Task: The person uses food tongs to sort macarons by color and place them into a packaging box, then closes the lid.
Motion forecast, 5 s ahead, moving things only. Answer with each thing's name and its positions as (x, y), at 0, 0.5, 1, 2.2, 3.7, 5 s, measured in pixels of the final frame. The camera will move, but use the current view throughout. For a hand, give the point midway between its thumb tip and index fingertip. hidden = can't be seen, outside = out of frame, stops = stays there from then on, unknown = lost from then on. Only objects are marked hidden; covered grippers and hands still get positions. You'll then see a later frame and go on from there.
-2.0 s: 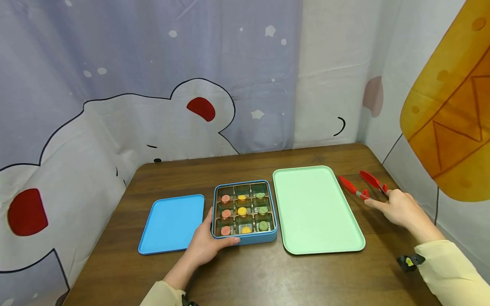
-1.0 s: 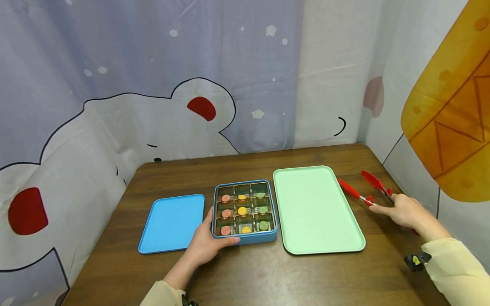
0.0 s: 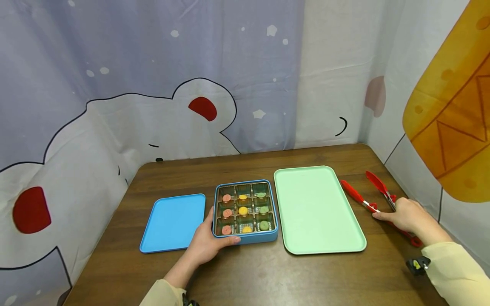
blue square box lid: (174, 223) (174, 223) (174, 223) (174, 223) (173, 223) (186, 200)
left hand: (228, 217) (228, 217) (220, 215) (149, 209) (145, 214) (155, 189)
right hand: (380, 215) (381, 215) (379, 204) (355, 182) (342, 180) (293, 177)

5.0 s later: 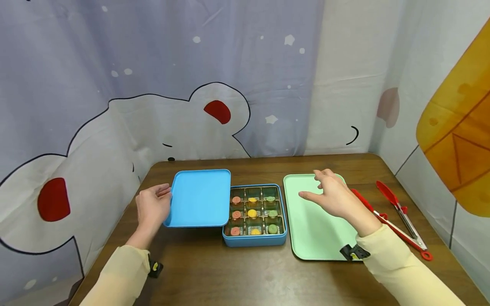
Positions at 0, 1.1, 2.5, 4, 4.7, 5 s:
blue square box lid: (198, 198) (225, 190) (251, 185) (256, 174) (255, 179) (257, 180)
left hand: (168, 187) (194, 179) (219, 182) (220, 170) (221, 177) (224, 182)
right hand: (304, 181) (263, 184) (274, 173) (286, 166) (281, 173) (283, 174)

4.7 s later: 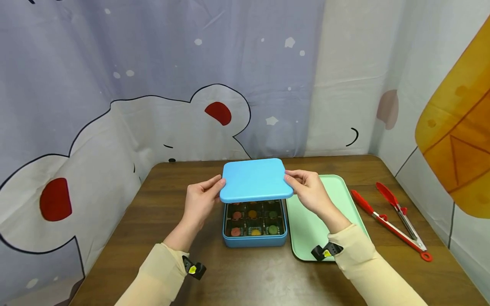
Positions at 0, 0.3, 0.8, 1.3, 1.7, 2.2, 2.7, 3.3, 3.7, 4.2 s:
blue square box lid: (256, 179) (257, 181) (256, 196) (255, 204) (254, 209) stops
left hand: (222, 177) (225, 183) (227, 198) (226, 204) (226, 208) (226, 209) (225, 210) (240, 193) (241, 195) (241, 197)
right hand: (281, 174) (283, 175) (278, 193) (280, 209) (278, 213) (278, 213) (279, 212) (263, 194) stops

